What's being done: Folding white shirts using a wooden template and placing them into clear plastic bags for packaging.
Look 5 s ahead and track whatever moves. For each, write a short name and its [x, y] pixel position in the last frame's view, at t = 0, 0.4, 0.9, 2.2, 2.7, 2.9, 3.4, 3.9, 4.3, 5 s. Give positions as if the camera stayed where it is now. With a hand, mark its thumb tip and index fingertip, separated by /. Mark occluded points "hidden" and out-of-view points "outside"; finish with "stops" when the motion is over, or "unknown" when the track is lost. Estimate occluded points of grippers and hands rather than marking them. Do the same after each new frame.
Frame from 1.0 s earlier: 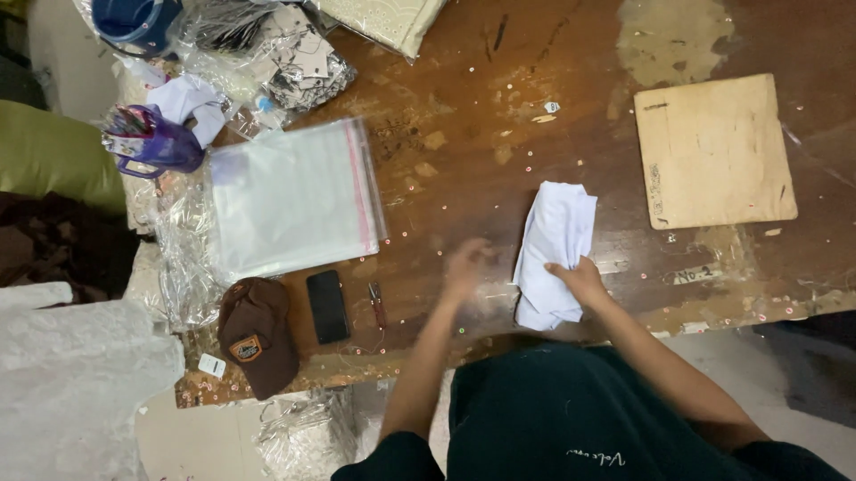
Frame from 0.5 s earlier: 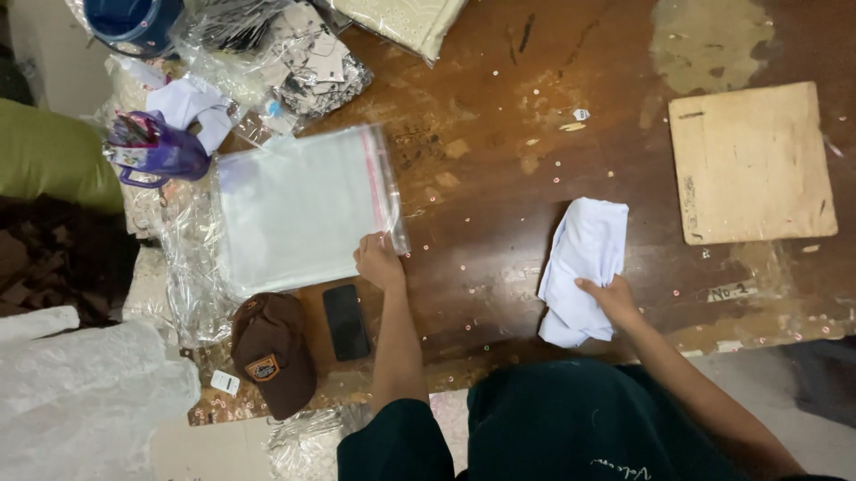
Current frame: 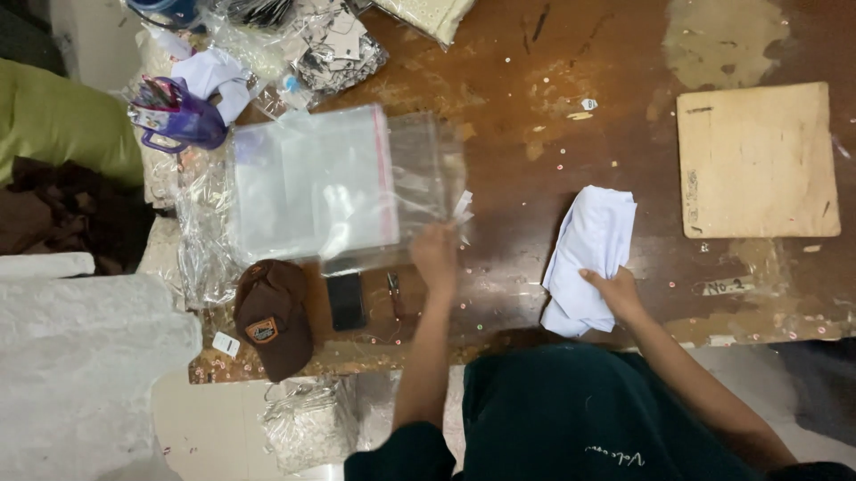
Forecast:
folded white shirt: [588, 261] [632, 283] [701, 320] [593, 241] [594, 233] [611, 249] [593, 249] [608, 254] [600, 200] [589, 217]
clear plastic bag: [381, 194] [504, 256] [521, 256] [630, 240] [629, 265] [631, 269] [607, 265] [621, 260] [608, 223] [589, 233]
left hand: [447, 231]/[446, 237] [542, 316]/[537, 314] [589, 302]/[580, 273] [697, 356]/[707, 344] [683, 378]/[693, 342] [607, 315]/[605, 291] [592, 288]/[561, 270] [594, 314]/[566, 281] [542, 304]/[520, 266] [532, 318]/[530, 308]
right hand: [585, 270]/[598, 272] [626, 293]/[638, 303] [690, 337]/[704, 334] [616, 294]/[624, 287] [610, 277]/[621, 252] [603, 303]/[607, 275] [610, 288]/[627, 273] [609, 346]/[606, 345] [623, 319]/[632, 305] [541, 329]/[539, 322]

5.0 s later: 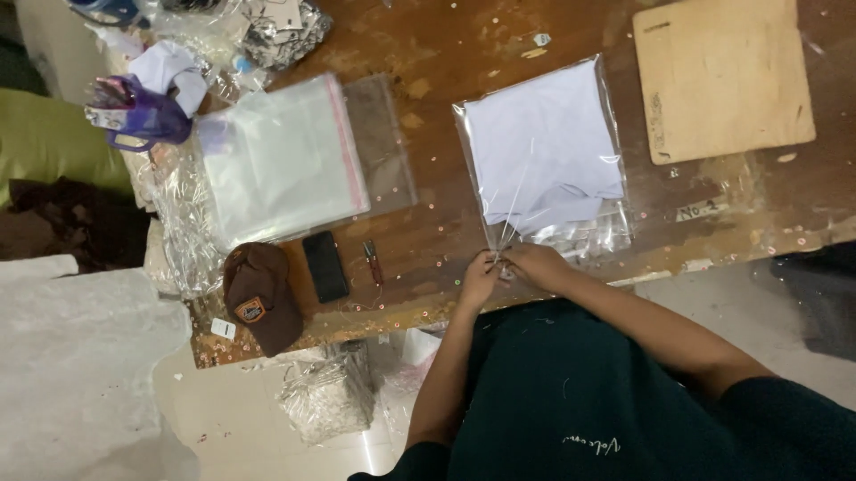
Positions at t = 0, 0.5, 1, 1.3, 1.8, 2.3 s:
thin clear adhesive backing strip: hidden hidden hidden [546, 257] [827, 284] hidden
left hand: [503, 263]/[502, 253] [500, 247]/[507, 252] [500, 251]/[507, 255] [490, 247]/[502, 253] [482, 246]/[494, 255] [469, 253]/[467, 235]
right hand: [510, 271]/[508, 265] [509, 273]/[514, 271] [518, 275]/[521, 274] [587, 276]/[588, 271] [846, 304]/[852, 292] [774, 241]/[781, 230]

